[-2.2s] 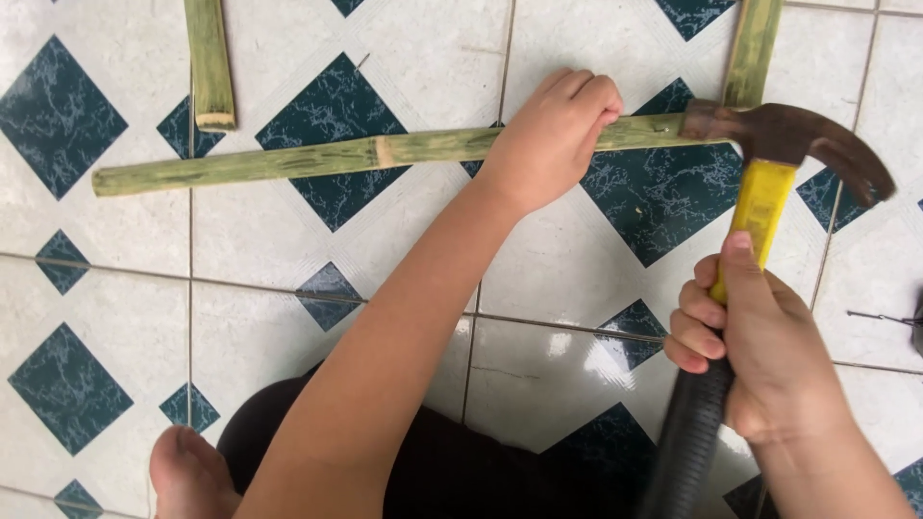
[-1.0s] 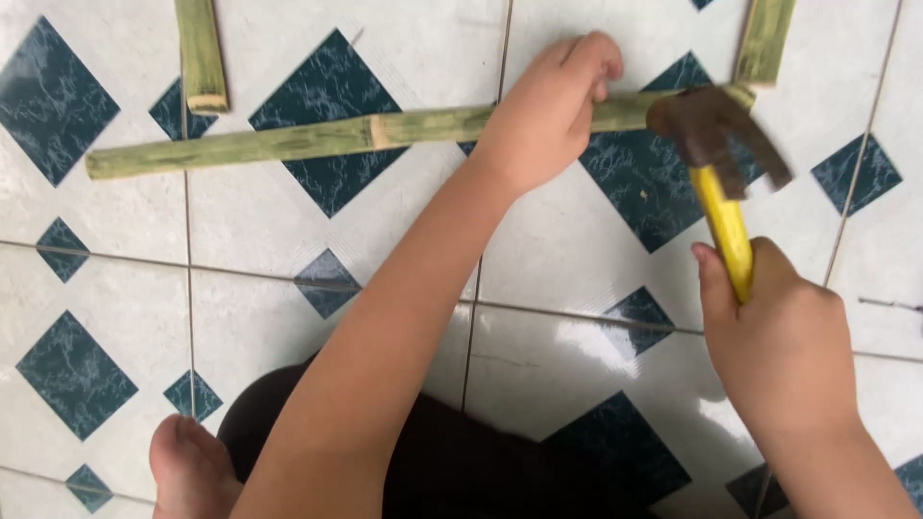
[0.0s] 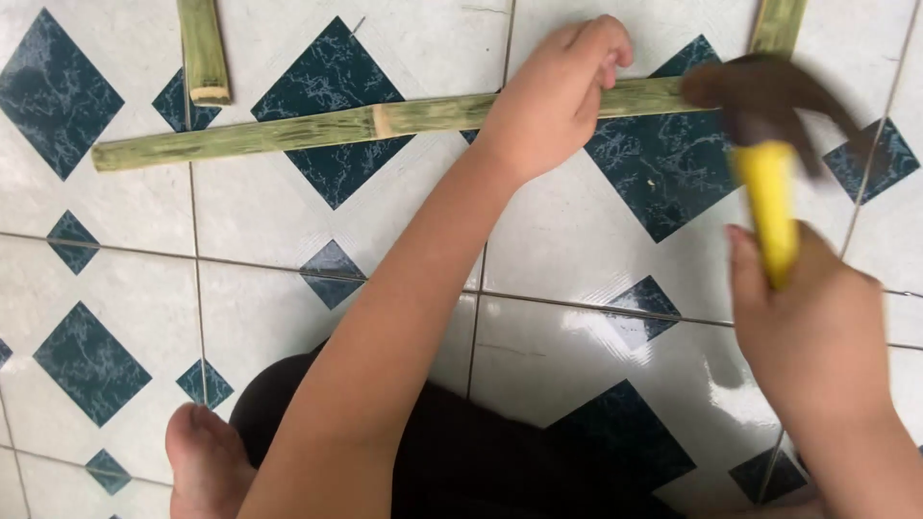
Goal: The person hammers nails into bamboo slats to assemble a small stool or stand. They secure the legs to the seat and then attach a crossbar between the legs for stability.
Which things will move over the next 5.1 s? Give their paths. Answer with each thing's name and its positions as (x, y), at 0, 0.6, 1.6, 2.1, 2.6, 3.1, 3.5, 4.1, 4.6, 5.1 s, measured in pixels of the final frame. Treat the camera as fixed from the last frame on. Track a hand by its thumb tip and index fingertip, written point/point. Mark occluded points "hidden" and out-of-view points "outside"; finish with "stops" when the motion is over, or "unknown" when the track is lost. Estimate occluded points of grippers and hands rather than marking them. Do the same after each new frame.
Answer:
claw hammer with yellow and black handle: (777, 248) (782, 255) (904, 296) outside (897, 303) (816, 259) (652, 309) (617, 292) (784, 260) (636, 319)
long green bamboo slat: (427, 115) (432, 114) (426, 114) (412, 108) (407, 117) (415, 143) (417, 154) stops
left hand: (589, 84)/(621, 67) (591, 84)/(622, 70) (640, 119)/(646, 70) (641, 103)/(633, 93) (640, 115)/(643, 96) (584, 112)/(586, 30) (584, 124)/(573, 39) (570, 109)/(565, 29) (571, 117)/(560, 35) (588, 138)/(564, 40)
right hand: (754, 244)/(787, 267) (757, 258)/(796, 299) (868, 276)/(881, 334) outside (874, 295)/(850, 362) (813, 274)/(773, 310) (634, 323)/(665, 323) (618, 320)/(637, 297) (775, 261)/(728, 282) (624, 329)/(648, 327)

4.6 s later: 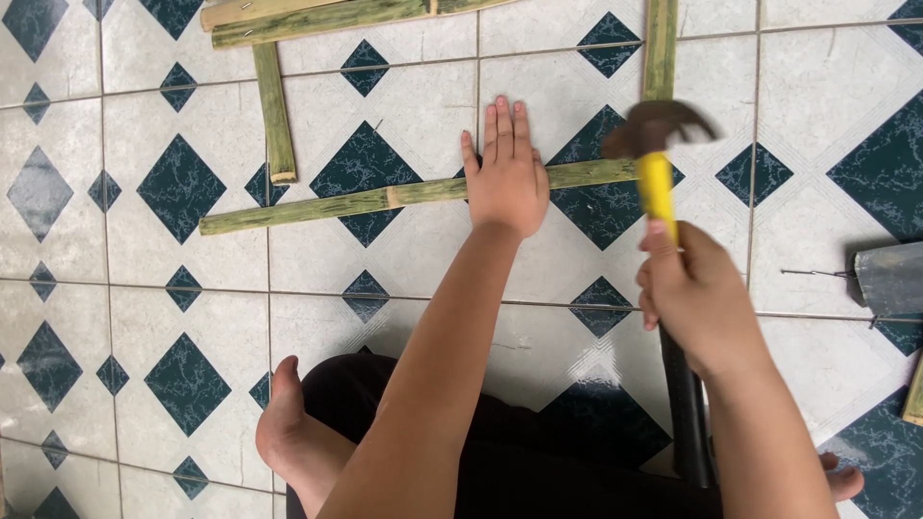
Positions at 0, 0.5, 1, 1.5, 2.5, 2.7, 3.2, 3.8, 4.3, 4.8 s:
claw hammer with yellow and black handle: (663, 226) (578, 284) (619, 261) (586, 263) (636, 254) (700, 255) (662, 276) (666, 265) (656, 265) (635, 274)
left hand: (532, 157)/(515, 105) (549, 171)/(519, 107) (537, 158)/(519, 105) stops
right hand: (652, 226)/(638, 250) (568, 290)/(591, 291) (600, 266)/(613, 280) (586, 272)/(593, 274) (633, 253)/(629, 269) (713, 219)/(677, 246) (683, 233)/(651, 261) (678, 227)/(647, 254) (668, 225)/(641, 254) (651, 234)/(629, 268)

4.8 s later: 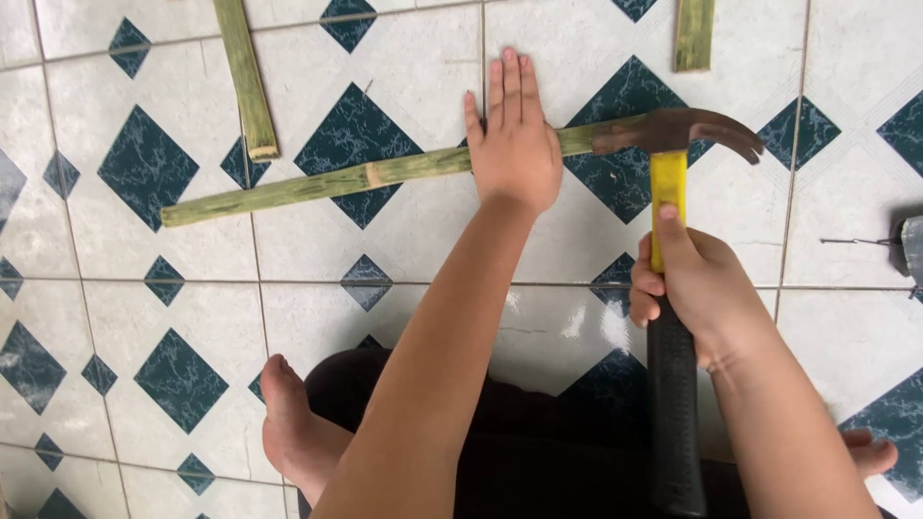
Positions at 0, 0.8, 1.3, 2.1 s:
claw hammer with yellow and black handle: (666, 248) (903, 179) (808, 163) (853, 155)
long green bamboo slat: (411, 167) (405, 165) outside outside
left hand: (542, 121)/(521, 58) (534, 154)/(525, 122) outside outside
right hand: (686, 200)/(659, 241) outside/(877, 172) (839, 127)/(778, 180) (886, 121)/(814, 174)

